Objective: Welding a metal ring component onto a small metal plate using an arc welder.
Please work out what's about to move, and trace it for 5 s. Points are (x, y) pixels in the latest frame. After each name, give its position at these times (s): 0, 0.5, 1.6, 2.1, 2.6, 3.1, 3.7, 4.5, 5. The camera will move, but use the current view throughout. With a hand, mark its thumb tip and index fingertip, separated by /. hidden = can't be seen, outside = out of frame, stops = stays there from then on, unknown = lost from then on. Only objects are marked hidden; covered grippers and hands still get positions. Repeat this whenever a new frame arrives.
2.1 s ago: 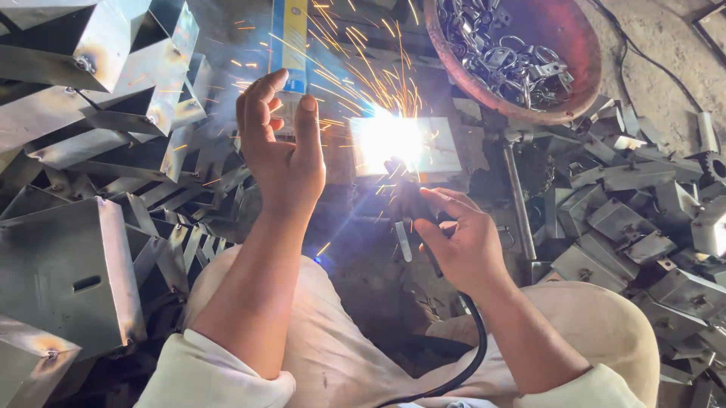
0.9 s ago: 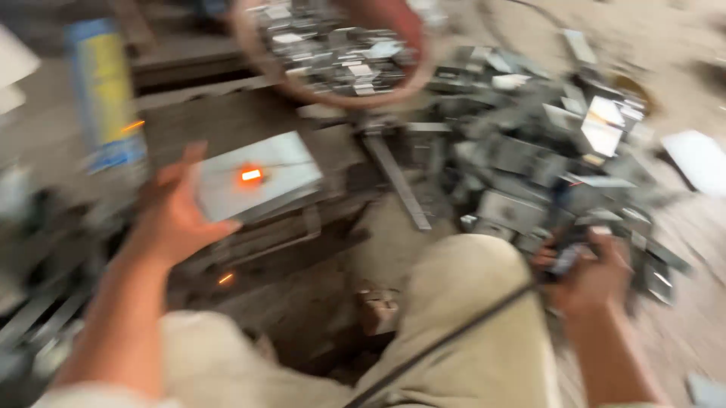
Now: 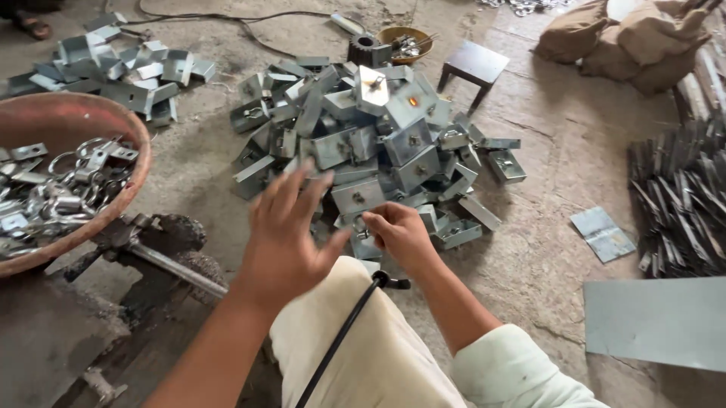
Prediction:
shiny metal ring with bracket: hidden hidden hidden hidden hidden (85, 225) outside (52, 407) outside
steel-handled ball-peen hammer: (170, 264) (170, 264) (170, 264) (170, 264) (170, 264) (170, 264) (170, 264) (170, 264) (202, 241)
left hand: (347, 232)/(326, 175) outside outside outside/(79, 401) (116, 234)/(120, 223) (108, 235)/(76, 241) outside/(5, 352) outside (16, 403)/(20, 391)
right hand: (366, 213)/(366, 221) (181, 229)/(184, 231) (82, 336)/(76, 317) outside/(112, 380) (136, 359)/(127, 329) (130, 303)/(136, 285) (114, 347)/(152, 384) (120, 400)/(115, 392) (224, 268)/(222, 237)

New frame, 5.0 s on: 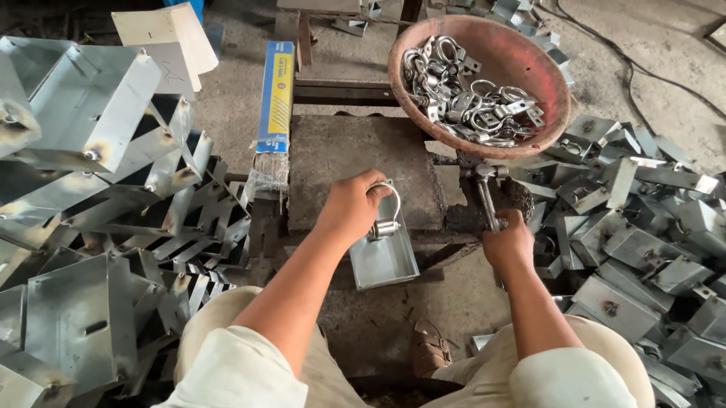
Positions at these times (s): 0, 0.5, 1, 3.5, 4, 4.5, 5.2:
small slotted sheet-metal box: (381, 244) (381, 244) (381, 244) (372, 185) (373, 180) (370, 176) (371, 173)
black electrode holder with cable: hidden hidden hidden outside (530, 208) (421, 209) (419, 208)
shiny metal ring with bracket: (385, 213) (390, 207) (386, 208) (369, 175) (371, 171) stops
steel-handled ball-peen hammer: (488, 202) (555, 150) (603, 303) (495, 215) stops
left hand: (381, 186)/(384, 183) (387, 178)/(389, 178) (383, 179)/(387, 178) (366, 173)/(364, 167) (362, 169)/(363, 164) (358, 165)/(360, 160) (352, 167)/(357, 157)
right hand: (482, 232)/(503, 213) (529, 221)/(557, 185) (495, 321)/(503, 300) outside/(649, 396) (547, 194)/(536, 194) (407, 235)/(428, 204) (403, 234)/(425, 201)

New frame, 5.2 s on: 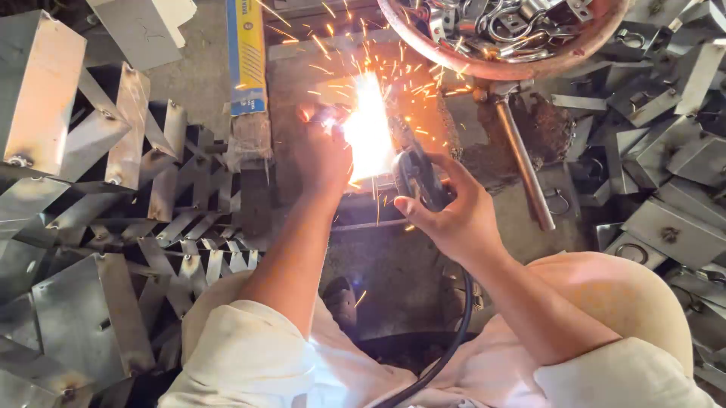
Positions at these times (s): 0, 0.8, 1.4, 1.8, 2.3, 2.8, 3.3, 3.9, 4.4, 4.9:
small slotted sheet-metal box: (361, 130) (358, 132) (356, 130) (356, 129) (360, 134) (361, 134) (357, 148) (358, 136) (366, 139) (366, 126)
black electrode holder with cable: (415, 168) (420, 165) (412, 166) (411, 167) (472, 133) (466, 146) (479, 148) (507, 154) (517, 156) (615, 201)
shiny metal ring with bracket: (358, 121) (359, 119) (360, 121) (360, 121) (361, 122) (363, 123) (363, 137) (370, 150) (380, 154) (378, 141)
left hand: (341, 125)/(343, 113) (347, 120)/(347, 114) (345, 121)/(344, 115) (339, 122)/(340, 116) (345, 118)/(342, 113) (333, 125)/(342, 118) (411, 193)/(334, 167) (323, 204)/(399, 193) (325, 201)/(391, 180) (311, 191)/(378, 177)
right hand: (398, 203)/(423, 157) (406, 197)/(434, 154) (394, 202)/(422, 157) (394, 204)/(421, 155) (457, 151)/(483, 126) (445, 168)/(471, 139) (461, 169)/(479, 137) (497, 174)/(505, 148) (506, 168)/(512, 151) (617, 176)/(602, 181)

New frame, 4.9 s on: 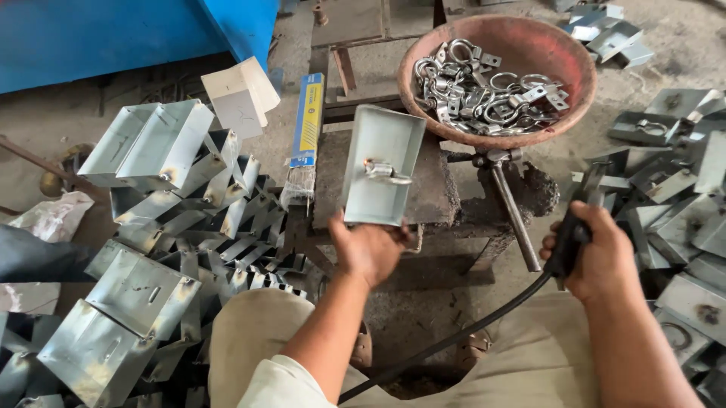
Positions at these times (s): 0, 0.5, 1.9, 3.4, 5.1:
small slotted sheet-metal box: (382, 165) (381, 174) (390, 172) (390, 172) (391, 186)
black electrode holder with cable: (576, 224) (505, 222) (432, 187) (479, 167) hidden
shiny metal ring with bracket: (386, 172) (385, 158) hidden (398, 160) (388, 202)
left hand: (337, 207)/(388, 201) (392, 214)/(360, 176) (378, 207)/(368, 197) (381, 196)/(328, 178) (341, 239)/(409, 238)
right hand: (574, 204)/(566, 209) (491, 223)/(501, 223) (417, 208)/(437, 175) (468, 175)/(486, 153) unknown

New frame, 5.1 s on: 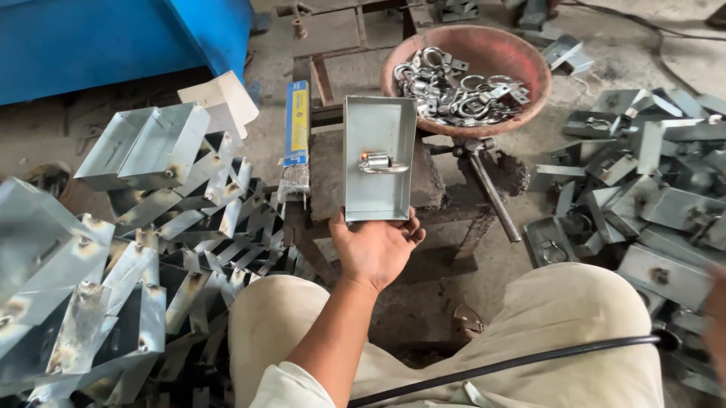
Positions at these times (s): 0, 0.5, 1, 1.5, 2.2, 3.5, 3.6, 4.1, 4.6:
small slotted sheet-metal box: (378, 159) (395, 172) (408, 179) (421, 184) (409, 175) (359, 167) stops
shiny metal ring with bracket: (380, 164) (395, 173) (407, 178) (423, 172) (406, 168) (379, 165) (380, 166) (382, 165) (384, 171)
steel-handled ball-peen hammer: (490, 188) hidden hidden hidden hidden (453, 123) (457, 120) (472, 115) (459, 158)
left hand: (338, 205)/(398, 199) (351, 210)/(410, 214) (366, 217)/(418, 216) (369, 220)/(424, 219) (393, 173)/(407, 188) (345, 135)/(348, 156) (345, 135)/(348, 155) (347, 133)/(346, 153) (369, 154)/(361, 162)

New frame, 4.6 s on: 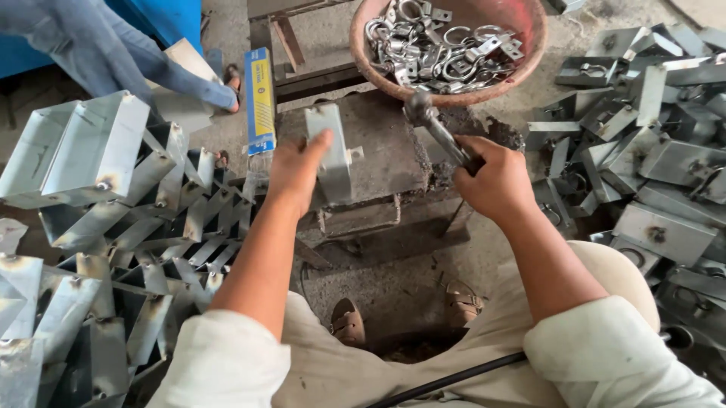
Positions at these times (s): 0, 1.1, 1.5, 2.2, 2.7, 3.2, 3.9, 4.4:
small slotted sheet-metal box: (329, 153) (339, 173) (340, 174) (343, 174) (343, 158) stops
black electrode holder with cable: hidden hidden hidden hidden (523, 143) (384, 167) (376, 167) (373, 164)
shiny metal ring with bracket: (354, 154) (345, 193) (332, 155) (332, 167) (333, 152) stops
steel-handled ball-peen hammer: (440, 134) (464, 145) (480, 165) stops
left hand: (331, 140)/(325, 147) (364, 241)/(351, 221) (303, 183)/(300, 194) (313, 205)/(294, 188) (301, 204)/(291, 197) (309, 197)/(303, 189) stops
right hand: (458, 171)/(458, 138) (472, 176)/(475, 150) (492, 159)/(511, 136) unknown

